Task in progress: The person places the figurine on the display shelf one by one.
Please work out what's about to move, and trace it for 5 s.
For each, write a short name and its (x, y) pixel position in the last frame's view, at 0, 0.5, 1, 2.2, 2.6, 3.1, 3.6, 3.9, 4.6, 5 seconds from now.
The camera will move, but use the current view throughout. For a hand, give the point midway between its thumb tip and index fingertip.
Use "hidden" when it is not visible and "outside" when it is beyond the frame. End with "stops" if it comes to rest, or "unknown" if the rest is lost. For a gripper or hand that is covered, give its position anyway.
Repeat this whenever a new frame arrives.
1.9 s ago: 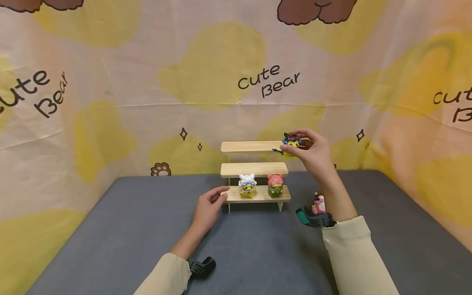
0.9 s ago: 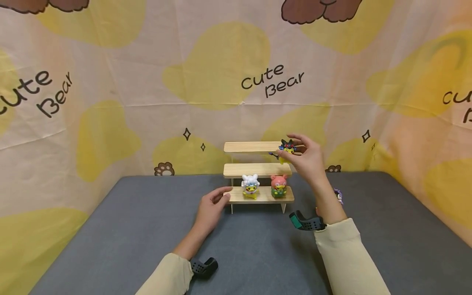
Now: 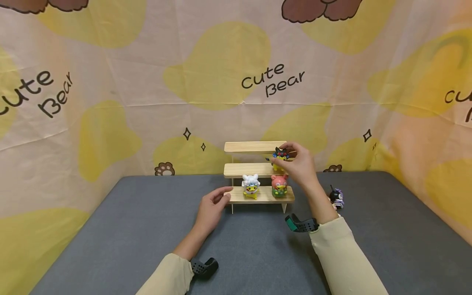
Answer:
right hand: (273, 155) (272, 157) (270, 155) (283, 145) (305, 138) (329, 153) (340, 184) (337, 193) (329, 200) (326, 204)

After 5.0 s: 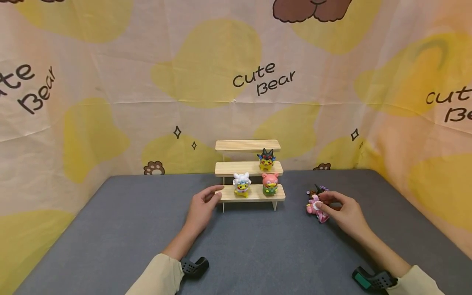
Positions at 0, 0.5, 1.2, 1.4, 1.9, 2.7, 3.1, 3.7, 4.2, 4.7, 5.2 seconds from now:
pink My Melody figurine: (317, 208) (317, 208) (314, 210) (314, 210) (320, 211) (317, 211) (313, 205) (299, 181) (281, 164) (265, 144) (259, 137)
right hand: (315, 202) (315, 203) (310, 203) (310, 205) (313, 206) (312, 207) (307, 202) (294, 178) (276, 161) (262, 140) (260, 132)

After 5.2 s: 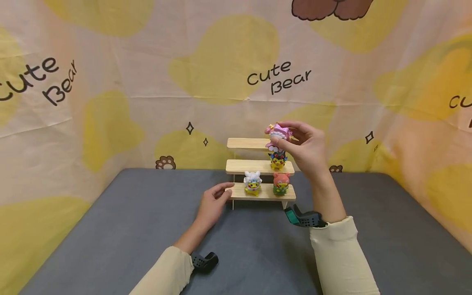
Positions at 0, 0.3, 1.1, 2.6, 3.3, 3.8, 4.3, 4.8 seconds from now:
pink My Melody figurine: (277, 137) (267, 141) (259, 149) (251, 158) (253, 160) stops
right hand: (275, 131) (263, 137) (254, 148) (245, 157) (246, 161) (247, 157) (261, 149) (292, 143)

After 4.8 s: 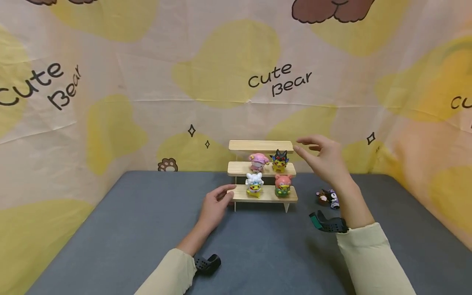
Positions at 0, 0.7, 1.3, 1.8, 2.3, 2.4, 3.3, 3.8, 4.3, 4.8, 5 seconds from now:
purple and black Kuromi figurine: (333, 199) (333, 199) (333, 199) (333, 199) (336, 198) (335, 198) (337, 193) (334, 191) (337, 190) (341, 189) (339, 183)
right hand: (293, 144) (336, 155) (340, 175) (334, 186) (329, 192) (329, 192) (334, 186) (331, 190) (334, 189) (335, 188) (332, 182)

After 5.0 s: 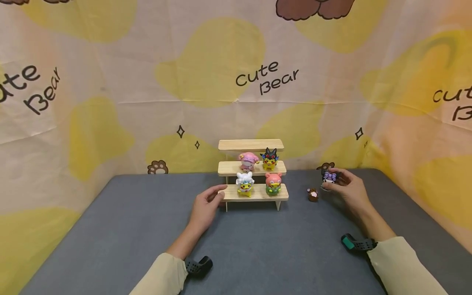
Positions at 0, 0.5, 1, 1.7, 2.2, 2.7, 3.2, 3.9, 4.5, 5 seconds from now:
purple and black Kuromi figurine: (329, 179) (311, 157) (289, 135) (266, 134) stops
right hand: (322, 178) (304, 157) (283, 137) (261, 136) (260, 136) (273, 124) (299, 138) (317, 166) (314, 184) (309, 190)

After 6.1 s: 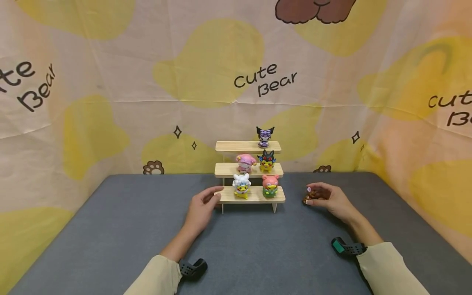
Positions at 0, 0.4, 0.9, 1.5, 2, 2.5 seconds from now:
small brown figurine: (310, 195) (307, 193) (297, 164) (259, 133) (242, 130) (239, 136)
right hand: (304, 195) (302, 193) (292, 164) (252, 134) (235, 131) (234, 138)

